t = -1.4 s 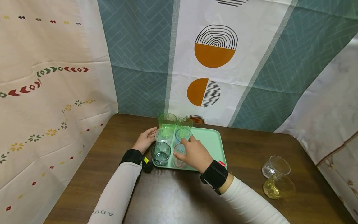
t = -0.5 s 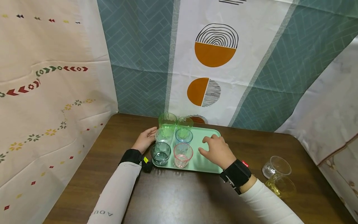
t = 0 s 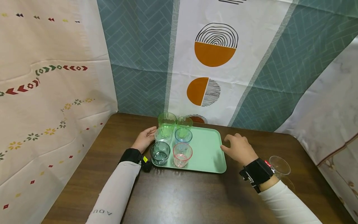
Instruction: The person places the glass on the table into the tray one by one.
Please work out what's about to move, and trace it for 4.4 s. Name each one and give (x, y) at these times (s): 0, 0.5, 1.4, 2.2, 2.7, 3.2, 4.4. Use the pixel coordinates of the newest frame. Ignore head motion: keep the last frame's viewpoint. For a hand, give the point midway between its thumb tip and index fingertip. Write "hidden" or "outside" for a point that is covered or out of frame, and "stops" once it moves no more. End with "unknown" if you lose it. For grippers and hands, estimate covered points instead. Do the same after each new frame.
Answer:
clear colorless glass: (278, 167) (278, 167) (278, 167) (274, 168) (274, 168) (274, 168) (270, 164)
right hand: (222, 145) (247, 147) (261, 154) (268, 158) (269, 159) (269, 160) (265, 155)

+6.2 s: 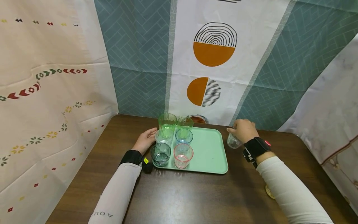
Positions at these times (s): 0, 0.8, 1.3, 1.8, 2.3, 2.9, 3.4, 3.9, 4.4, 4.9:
clear colorless glass: (236, 138) (219, 133) (208, 132) (203, 131) stops
right hand: (230, 130) (213, 122) (202, 123) (198, 125) (196, 122) (195, 122) (195, 122) (199, 121) (211, 126) (238, 141)

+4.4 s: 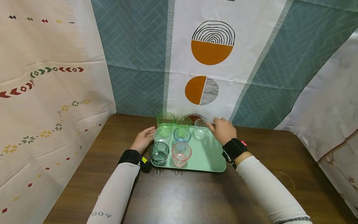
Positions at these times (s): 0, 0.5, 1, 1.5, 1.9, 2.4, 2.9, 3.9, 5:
yellow glass: (284, 183) (284, 183) (284, 183) (284, 183) (284, 183) (279, 183) (277, 184) (267, 179) (247, 157)
right hand: (209, 124) (236, 140) (260, 155) (271, 170) (271, 174) (270, 173) (267, 173) (257, 168) (238, 146)

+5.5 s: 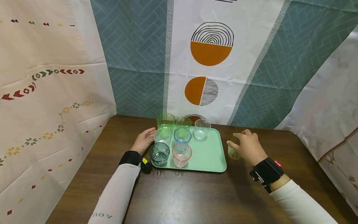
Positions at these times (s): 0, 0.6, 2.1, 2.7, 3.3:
yellow glass: (237, 149) (223, 142) (201, 142) (200, 142) hidden
right hand: (230, 139) (217, 133) (195, 137) (193, 135) unknown

